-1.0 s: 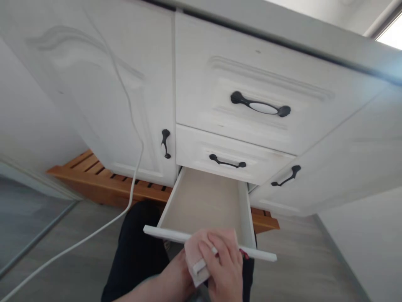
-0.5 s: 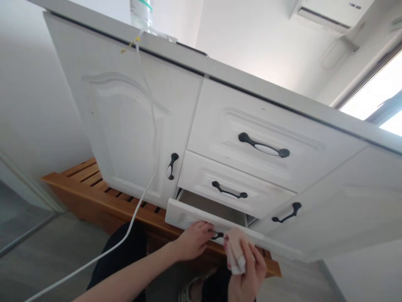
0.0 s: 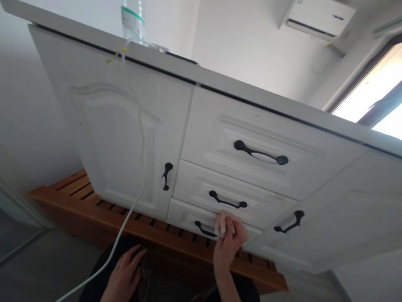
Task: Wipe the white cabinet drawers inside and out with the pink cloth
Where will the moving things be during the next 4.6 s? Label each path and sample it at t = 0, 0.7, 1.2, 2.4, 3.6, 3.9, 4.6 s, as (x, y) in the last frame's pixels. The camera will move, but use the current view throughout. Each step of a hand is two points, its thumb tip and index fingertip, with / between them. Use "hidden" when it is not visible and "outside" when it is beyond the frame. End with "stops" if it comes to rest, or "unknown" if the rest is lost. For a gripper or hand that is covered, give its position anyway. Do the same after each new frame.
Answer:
pink cloth: (231, 228) (211, 222) (256, 247) (245, 241) (172, 223) (188, 235) (239, 241)
left hand: (138, 264)/(146, 250) (118, 264)/(119, 253) (124, 261)/(125, 249) (124, 260)/(125, 248) (124, 260)/(124, 248) (122, 262)/(121, 250) (126, 262)/(126, 249)
right hand: (222, 231)/(221, 216) (213, 227)/(203, 218) (255, 246)/(260, 236) (248, 253)/(237, 237) (164, 225)/(163, 222) (189, 234)/(185, 231) (237, 243)/(232, 234)

